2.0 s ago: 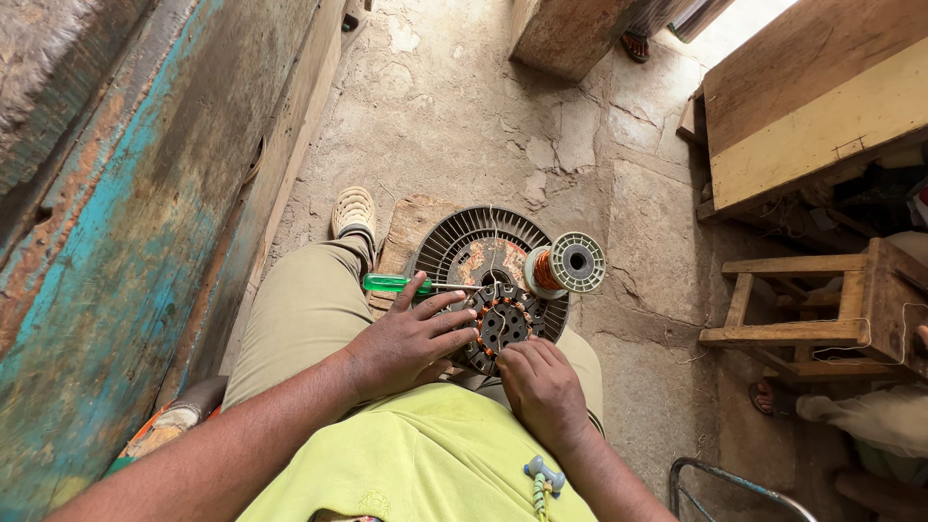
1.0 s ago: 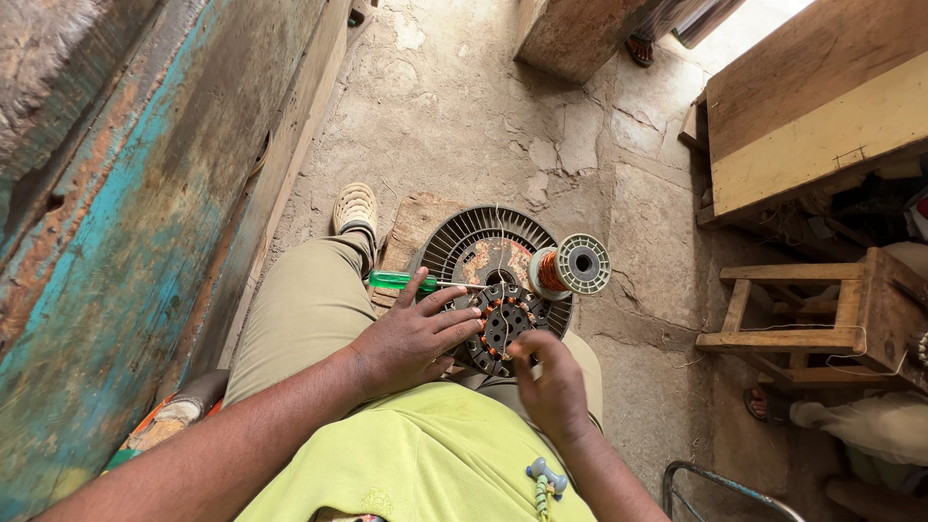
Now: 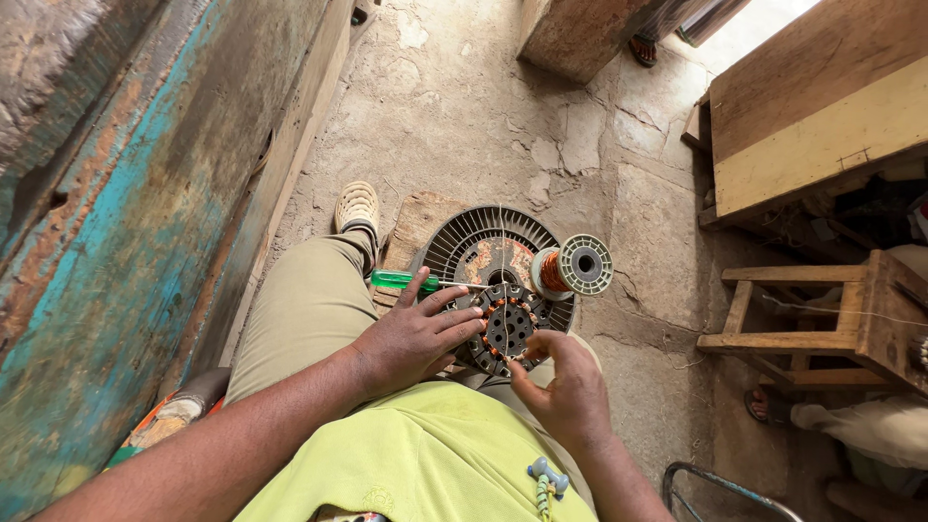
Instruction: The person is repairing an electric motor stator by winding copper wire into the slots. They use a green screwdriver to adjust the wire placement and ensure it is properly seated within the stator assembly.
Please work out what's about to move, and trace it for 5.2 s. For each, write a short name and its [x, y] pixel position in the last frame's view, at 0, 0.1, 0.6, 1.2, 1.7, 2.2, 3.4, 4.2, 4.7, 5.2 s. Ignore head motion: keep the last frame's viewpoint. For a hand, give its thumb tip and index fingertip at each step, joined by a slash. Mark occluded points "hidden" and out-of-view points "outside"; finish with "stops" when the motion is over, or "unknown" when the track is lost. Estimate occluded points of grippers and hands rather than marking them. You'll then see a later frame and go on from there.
thin white string: [505, 322] [504, 323] [505, 325] [511, 373] [510, 374] [507, 364] [507, 357] [532, 390] hidden hidden
right hand: [515, 368]/[529, 348] [506, 373]/[520, 351] [510, 377]/[521, 364] [538, 412]/[549, 391] [618, 454]/[605, 425] [517, 392]/[526, 382] [509, 380]/[513, 385] [639, 443]/[616, 435] [525, 364]/[526, 345] [506, 365]/[507, 344]

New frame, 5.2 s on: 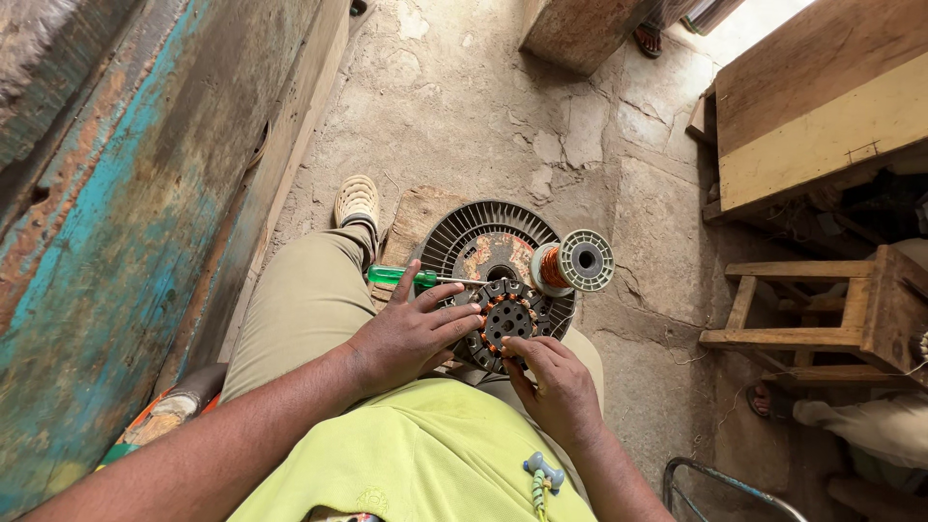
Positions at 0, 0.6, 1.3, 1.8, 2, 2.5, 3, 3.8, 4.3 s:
left hand: [447, 359]/[480, 320] [451, 359]/[479, 321] [451, 357]/[482, 320] [450, 360]/[480, 320] [451, 363]/[480, 321] [450, 361]/[481, 322] [448, 361]/[480, 321] [446, 362]/[477, 320] [465, 361]/[499, 311]

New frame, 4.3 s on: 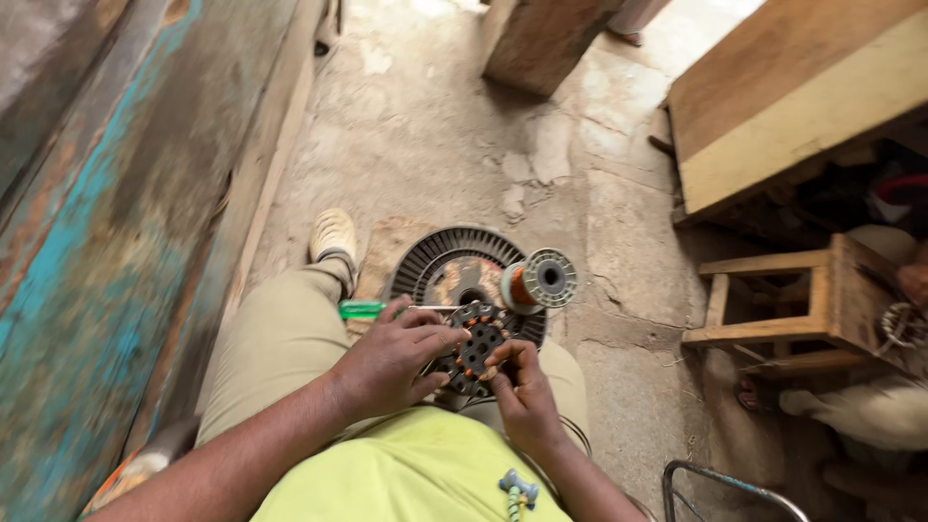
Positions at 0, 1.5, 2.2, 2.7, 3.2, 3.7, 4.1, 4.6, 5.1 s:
thin white string: hidden [499, 386] [497, 389] [513, 389] [496, 345] [491, 354] [482, 356] [479, 365] hidden
left hand: [441, 386]/[469, 333] [489, 382]/[497, 346] [501, 363]/[502, 327] [505, 364]/[520, 334] [528, 251]/[521, 229] [497, 203]/[483, 144] [473, 336]/[482, 310] [458, 365]/[479, 349] [479, 389]/[504, 373]
right hand: [492, 374]/[497, 359] [494, 387]/[500, 374] [497, 409]/[509, 397] [524, 426]/[534, 419] [644, 455]/[632, 430] [550, 399]/[547, 384] [547, 384]/[544, 375] [559, 391]/[556, 383] [551, 388]/[545, 380]

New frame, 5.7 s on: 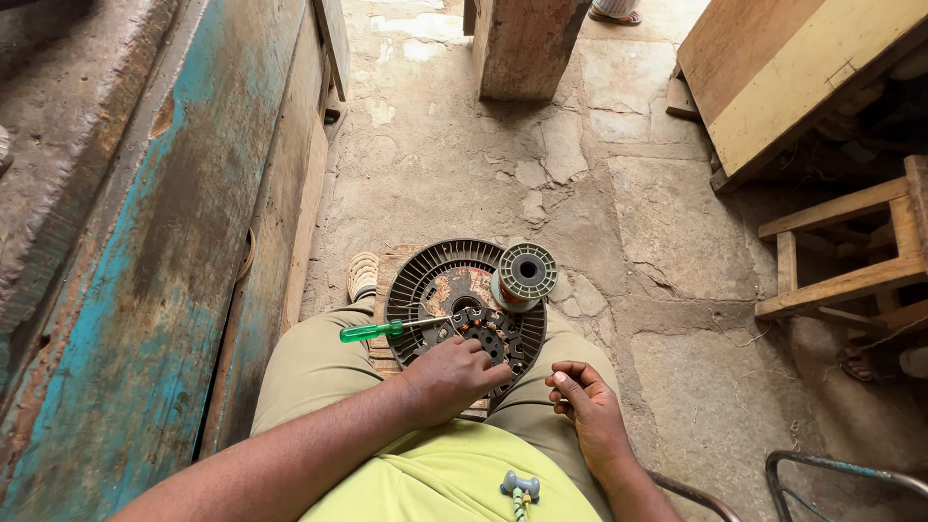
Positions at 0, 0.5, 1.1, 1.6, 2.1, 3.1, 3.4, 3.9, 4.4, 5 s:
thin white string: hidden hidden hidden hidden hidden hidden hidden hidden [488, 362] [472, 335]
left hand: [478, 386]/[493, 374] [479, 352]/[499, 329] [480, 386]/[512, 368] [483, 384]/[510, 368] [477, 382]/[514, 358] [486, 384]/[503, 376] [492, 393]/[504, 379] [495, 391]/[505, 384] [501, 331]/[520, 338] [473, 272]/[487, 238]
right hand: [560, 375]/[554, 368] [554, 379]/[549, 371] [550, 380]/[545, 371] [548, 381]/[544, 370] [543, 384]/[540, 371] [537, 388]/[534, 376] [536, 390]/[534, 379] [534, 388]/[536, 375] [534, 391]/[533, 379] [531, 392]/[529, 381]

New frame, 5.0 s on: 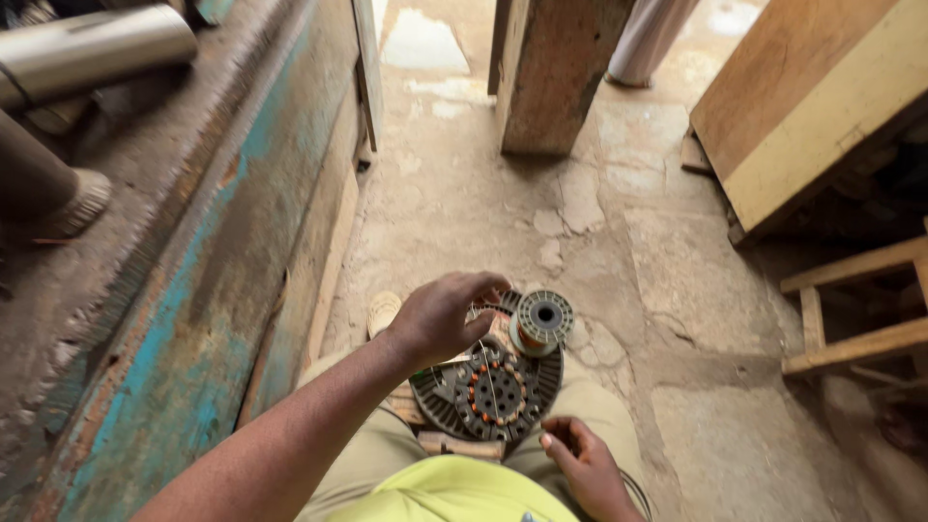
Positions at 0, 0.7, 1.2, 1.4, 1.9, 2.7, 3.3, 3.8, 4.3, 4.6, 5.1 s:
thin white string: [489, 377] [487, 360] [486, 355] [479, 340] [479, 346] [476, 337] [485, 351] [480, 351] [482, 342] stops
left hand: [490, 317]/[504, 285] [495, 430]/[523, 395] [500, 434]/[515, 411] [503, 434]/[518, 407] [499, 433]/[514, 401] [504, 424]/[512, 397] [498, 430]/[515, 401] [495, 421]/[513, 407] [497, 429]/[510, 412] [497, 431]/[507, 416] [501, 446]/[504, 427]

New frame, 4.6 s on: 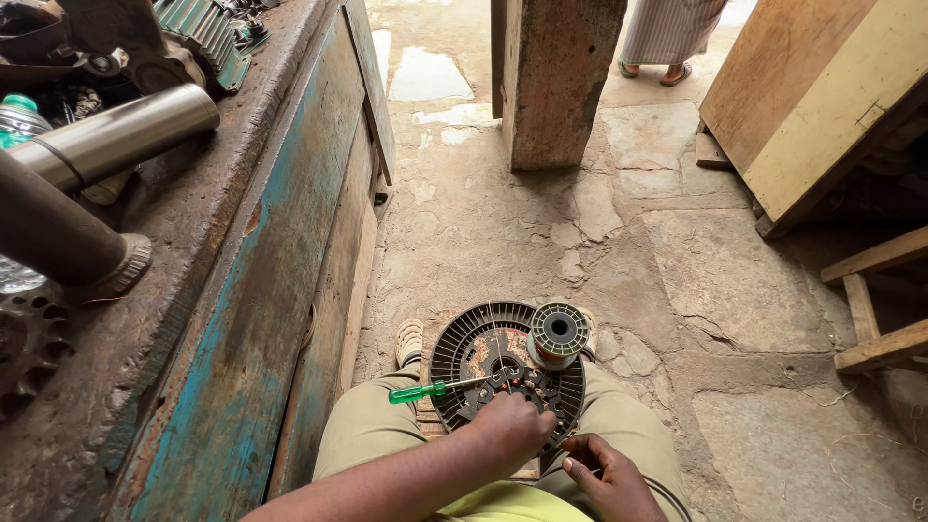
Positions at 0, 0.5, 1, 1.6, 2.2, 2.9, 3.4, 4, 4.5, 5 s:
thin white string: [499, 352] [500, 354] [499, 353] [500, 353] [497, 351] [501, 352] [501, 352] [505, 356] [513, 334] [522, 391]
left hand: [523, 445]/[531, 429] [529, 461]/[530, 441] [536, 460]/[536, 427] [531, 448]/[528, 439] [534, 444]/[521, 437] [527, 441]/[528, 431] [526, 442]/[529, 431] [551, 428]/[555, 417] [513, 238]/[512, 239] [512, 361]/[522, 326]

